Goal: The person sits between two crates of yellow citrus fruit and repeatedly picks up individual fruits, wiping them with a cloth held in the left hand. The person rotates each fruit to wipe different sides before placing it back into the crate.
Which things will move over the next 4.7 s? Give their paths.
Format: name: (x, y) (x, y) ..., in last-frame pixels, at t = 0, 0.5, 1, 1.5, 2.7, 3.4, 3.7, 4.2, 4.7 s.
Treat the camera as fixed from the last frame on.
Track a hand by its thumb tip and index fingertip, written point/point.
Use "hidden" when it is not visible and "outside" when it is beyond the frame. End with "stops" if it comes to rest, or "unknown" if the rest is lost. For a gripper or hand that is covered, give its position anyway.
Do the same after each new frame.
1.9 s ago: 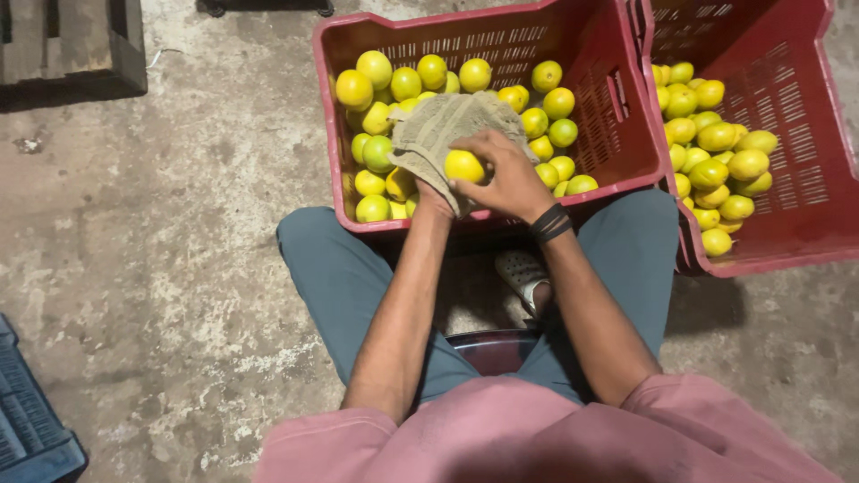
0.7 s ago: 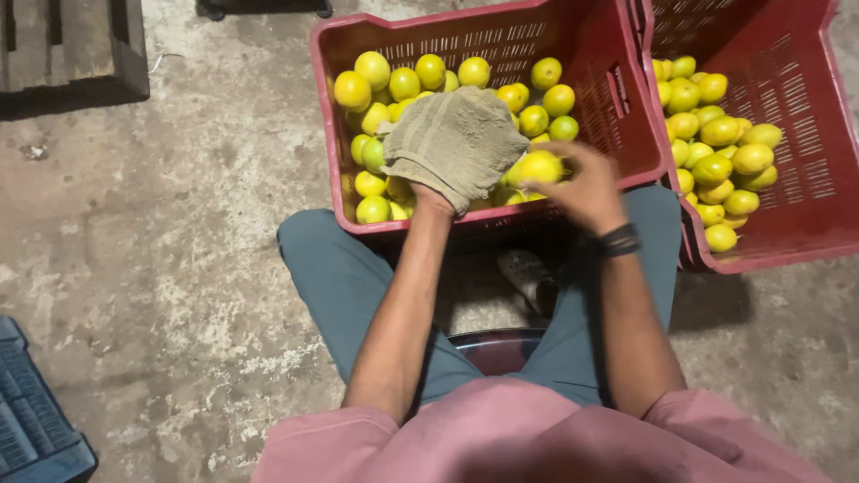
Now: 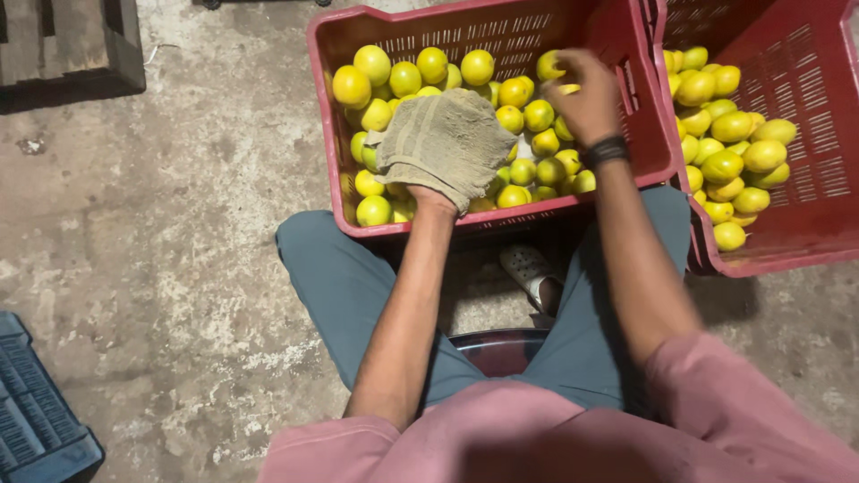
yellow-green citrus fruit: hidden hidden (534, 101) (468, 152) (461, 165) (462, 164) (464, 160) (451, 166) (462, 154)
left hand: (404, 144)/(435, 117) (403, 143)/(437, 118) (409, 142)/(443, 119) (427, 135)/(458, 121) (419, 136)/(447, 116) (416, 143)/(445, 122) (414, 137)/(446, 116) (410, 143)/(456, 135) (419, 140)/(455, 121)
right hand: (552, 88)/(563, 62) (519, 129)/(513, 117) (520, 123)/(546, 80) (465, 177)/(464, 134) (473, 161)/(483, 136) (461, 166)/(478, 147) (480, 171)/(484, 139) (469, 154)/(476, 167) (463, 171)/(468, 133)

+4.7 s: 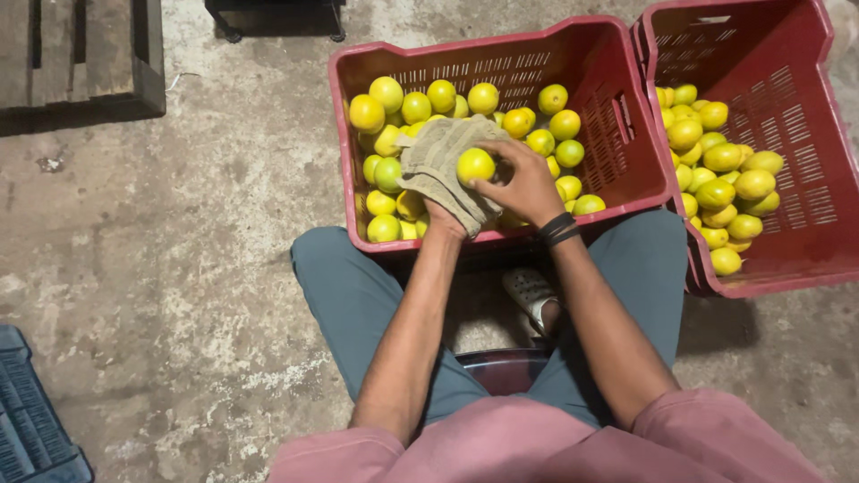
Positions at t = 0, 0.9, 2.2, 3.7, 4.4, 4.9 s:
yellow-green citrus fruit: (475, 168) (477, 182) (495, 175) (490, 173) (706, 109) (712, 152)
left hand: (433, 156)/(467, 139) (435, 158)/(470, 144) (434, 159)/(467, 138) (432, 158)/(466, 138) (420, 162)/(451, 135) (419, 164)/(446, 140)
right hand: (476, 184)/(481, 148) (474, 192)/(486, 169) (494, 169)/(505, 153) (502, 164)/(510, 153) (669, 133)/(636, 113) (489, 203)/(485, 182)

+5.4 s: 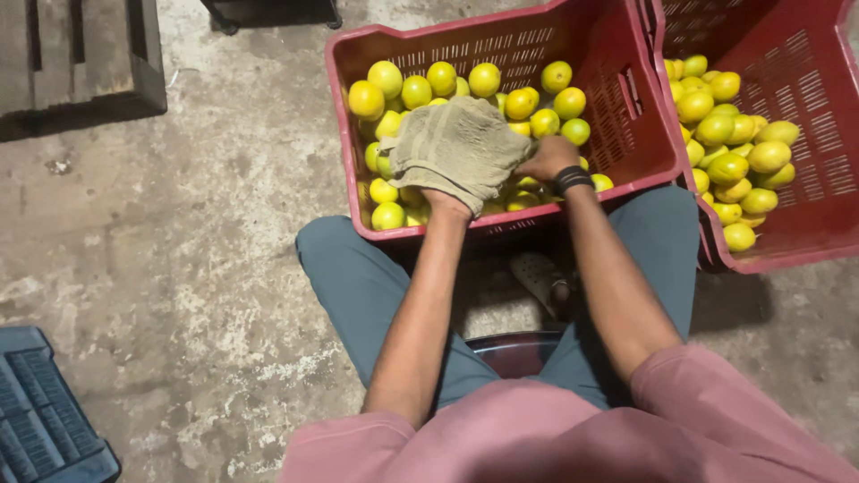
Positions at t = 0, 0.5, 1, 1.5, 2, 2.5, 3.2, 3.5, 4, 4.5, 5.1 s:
yellow-green citrus fruit: hidden (481, 162) (477, 171) (482, 157) (472, 177) (479, 161) (475, 152) (477, 177) (475, 150) (477, 164) (477, 179)
left hand: (419, 148)/(453, 122) (438, 140)/(478, 124) (431, 147)/(473, 135) (435, 142)/(467, 124) (432, 148)/(479, 137) (433, 150)/(466, 129) (434, 147)/(465, 128) (437, 149)/(468, 131) (440, 145)/(472, 128) (444, 139)/(478, 123) (436, 145)/(480, 134)
right hand: (518, 172)/(532, 158) (499, 169)/(504, 143) (479, 186)/(486, 152) (477, 171)/(487, 134) (486, 172)/(481, 165) (474, 179)/(482, 138) (469, 174)/(472, 128) (474, 187)/(469, 155) (469, 173)/(476, 127) (492, 157)/(495, 131) (483, 170)/(478, 154)

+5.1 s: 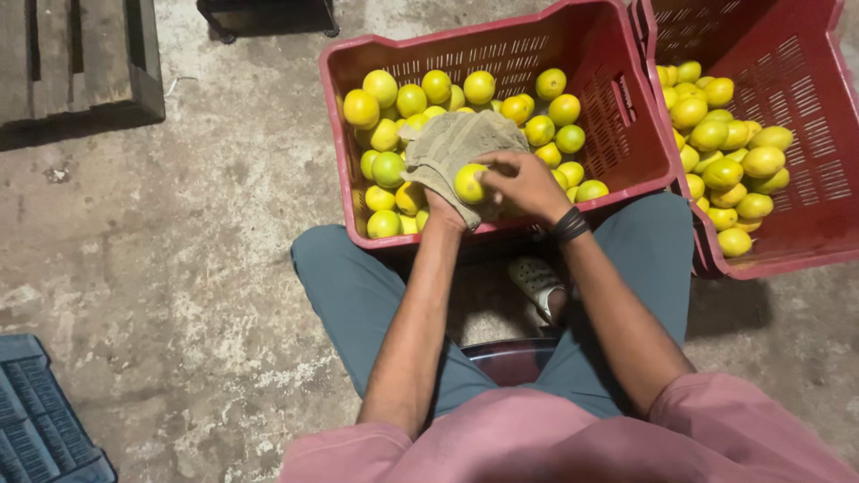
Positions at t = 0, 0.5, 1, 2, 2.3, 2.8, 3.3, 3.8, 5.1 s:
yellow-green citrus fruit: (471, 184) (477, 164) (484, 156) (487, 162) (468, 168) (468, 177) (499, 153) hidden hidden
yellow citrus fruit: (479, 87) (479, 87) (479, 87) (479, 87) (479, 87) (479, 87) (479, 87) (479, 87) (498, 151)
left hand: (430, 151)/(473, 139) (434, 151)/(467, 134) (428, 143)/(459, 122) (430, 149)/(460, 130) (428, 141)/(461, 126) (421, 150)/(456, 131) (426, 148)/(465, 129) (410, 157)/(443, 130) (431, 148)/(465, 127)
right hand: (476, 175)/(471, 159) (475, 188)/(480, 142) (479, 170)/(485, 137) (475, 181)/(485, 138) (476, 193)/(479, 147) (470, 193)/(481, 155) (496, 172)/(504, 129) (636, 108)/(666, 93) (497, 170)/(510, 133)

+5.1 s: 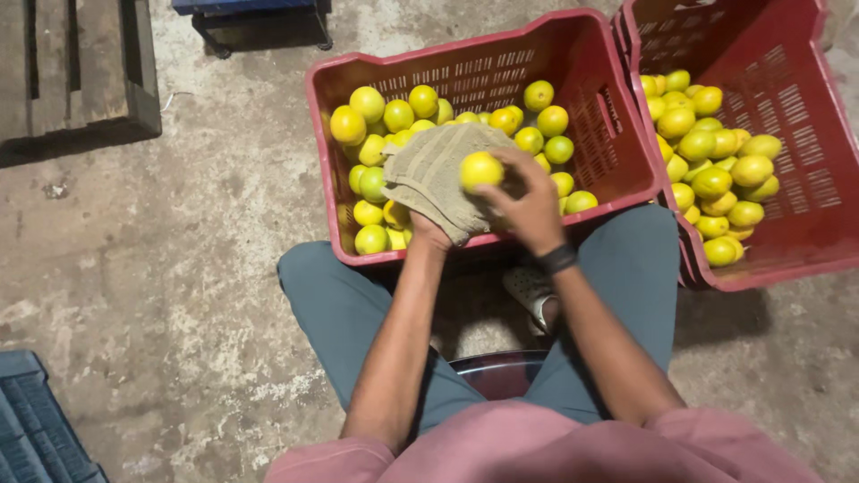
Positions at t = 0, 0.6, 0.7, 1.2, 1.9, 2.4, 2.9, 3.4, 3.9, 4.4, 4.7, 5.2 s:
yellow citrus fruit: (481, 172) (456, 194) (459, 176) (462, 194) (457, 201) (457, 180) (466, 172) (462, 198) (460, 199) (466, 176) (460, 201) (468, 178)
right hand: (479, 192)/(491, 155) (473, 184)/(480, 160) (477, 178)/(485, 153) (460, 188)/(476, 183) (455, 215)/(463, 186) (447, 201)/(453, 163) (467, 180)/(475, 150) (458, 184)/(468, 176) (448, 214)/(456, 178) (469, 175)/(473, 153) (460, 207)/(470, 184) (462, 202)/(472, 162)

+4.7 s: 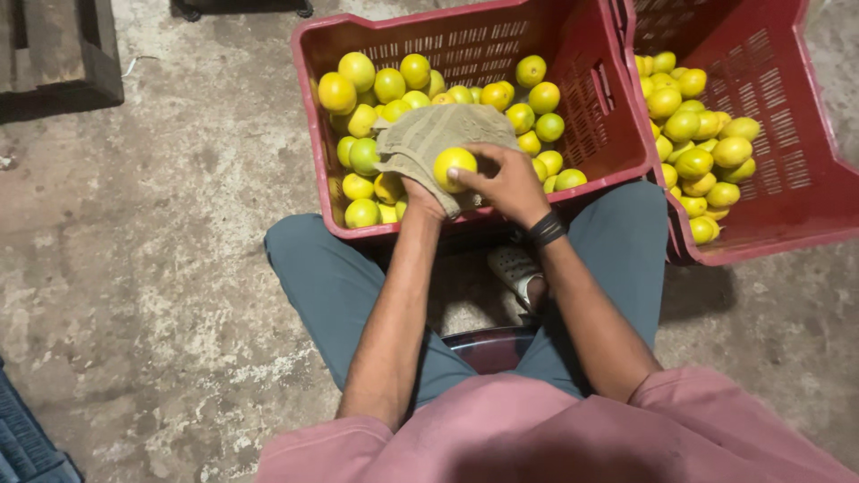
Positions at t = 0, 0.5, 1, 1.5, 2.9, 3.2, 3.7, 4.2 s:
beige wiping cloth: (432, 140) (423, 148) (432, 140) (425, 150) (427, 150) (414, 140) (432, 142) (436, 141)
yellow citrus fruit: (455, 169) (464, 145) (456, 176) (463, 130) (467, 125) (450, 149) (483, 147) hidden
left hand: (408, 137)/(445, 118) (404, 135)/(441, 114) (402, 135)/(447, 116) (410, 130)/(445, 111) (399, 134)/(437, 107) (396, 137)/(427, 112) (399, 137)/(435, 112) (391, 142)/(426, 115)
right hand: (458, 173)/(466, 151) (459, 168)/(472, 127) (460, 202)/(467, 158) (464, 158)/(471, 110) (465, 146)/(480, 101) (447, 172)/(447, 135) (477, 167)/(488, 130) (537, 81)/(537, 63)

